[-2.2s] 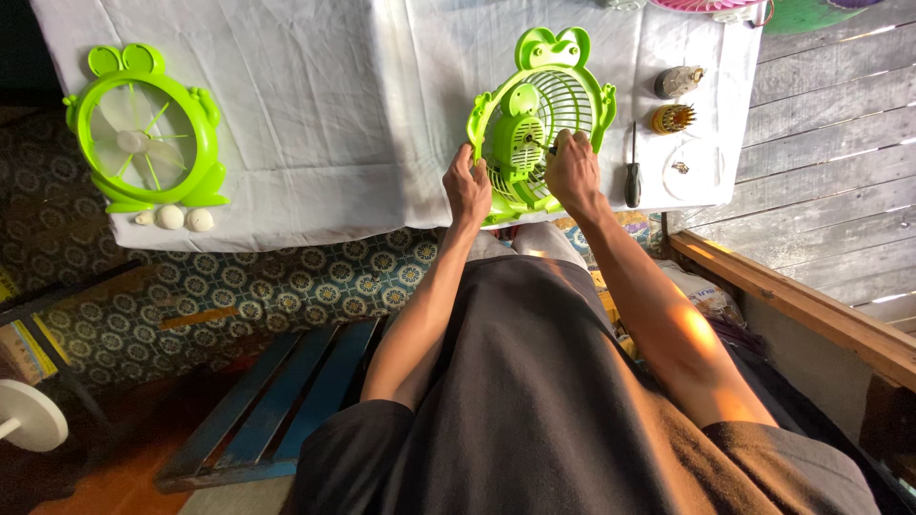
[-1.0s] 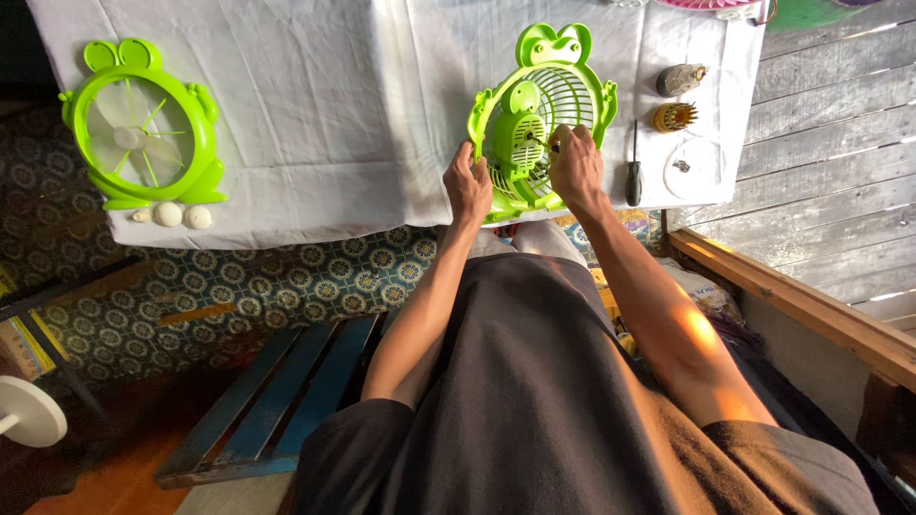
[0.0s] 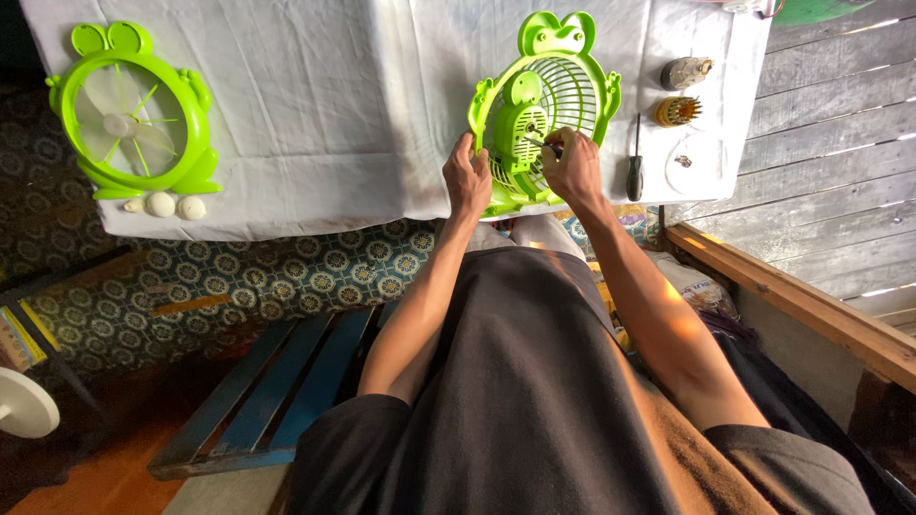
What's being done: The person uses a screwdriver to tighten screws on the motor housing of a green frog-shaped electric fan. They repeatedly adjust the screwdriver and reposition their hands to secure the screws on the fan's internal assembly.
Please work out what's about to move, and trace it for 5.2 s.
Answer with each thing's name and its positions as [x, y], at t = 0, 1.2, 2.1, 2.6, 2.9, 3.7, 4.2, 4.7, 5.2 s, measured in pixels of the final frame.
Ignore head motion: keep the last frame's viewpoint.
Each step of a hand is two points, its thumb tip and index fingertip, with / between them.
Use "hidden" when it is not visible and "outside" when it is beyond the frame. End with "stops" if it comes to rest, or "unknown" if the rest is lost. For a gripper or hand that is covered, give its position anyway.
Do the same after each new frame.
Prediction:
short screwdriver: [548, 146] [537, 134] [536, 135] [534, 137] stops
right hand: [550, 149]/[550, 143] [526, 142]/[540, 158] [529, 143]/[541, 166] [526, 147]/[538, 163] [527, 144]/[536, 151] [523, 146]/[533, 150] [530, 142]/[545, 162] [523, 144]/[536, 148] [527, 140]/[539, 162]

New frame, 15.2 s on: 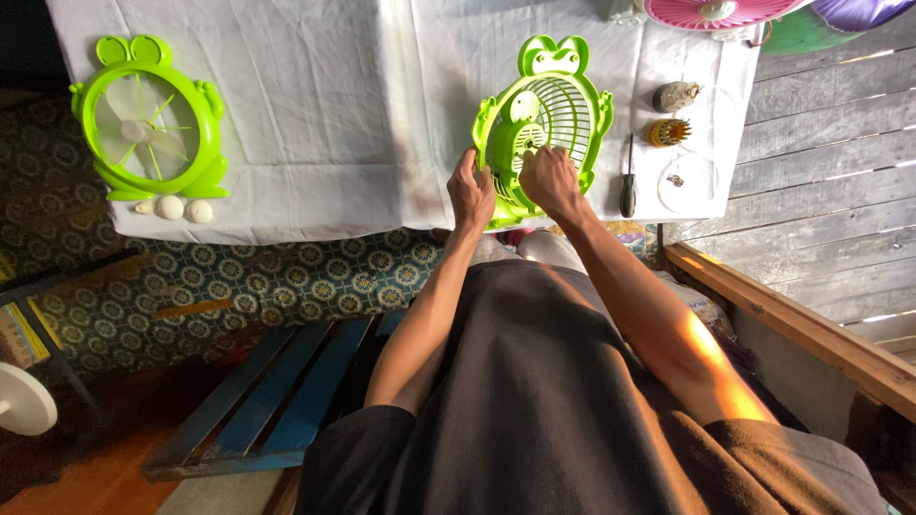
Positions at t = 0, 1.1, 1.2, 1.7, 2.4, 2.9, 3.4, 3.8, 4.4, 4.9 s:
right hand: [529, 158]/[539, 177] [525, 162]/[538, 162] [524, 160]/[537, 160] [523, 160]/[537, 159] [522, 164]/[535, 158] [527, 155]/[540, 171] [526, 159]/[540, 180] [525, 160]/[535, 153] [526, 162]/[540, 164] [524, 160]/[540, 172]

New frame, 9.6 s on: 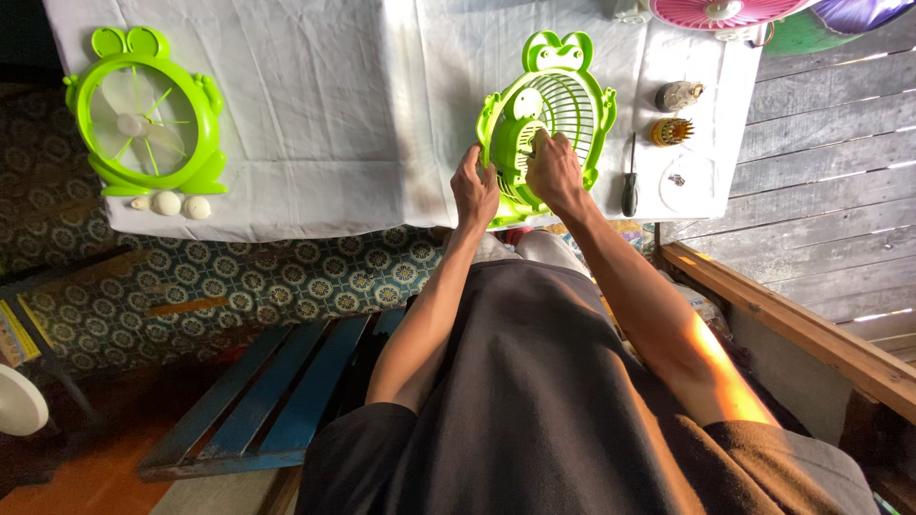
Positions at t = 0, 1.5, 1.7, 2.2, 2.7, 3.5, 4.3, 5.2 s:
right hand: [530, 157]/[539, 153] [527, 158]/[543, 172] [528, 160]/[542, 164] [533, 153]/[544, 170] [529, 151]/[542, 177] [529, 157]/[541, 171] [525, 158]/[536, 154] [532, 155]/[542, 176]

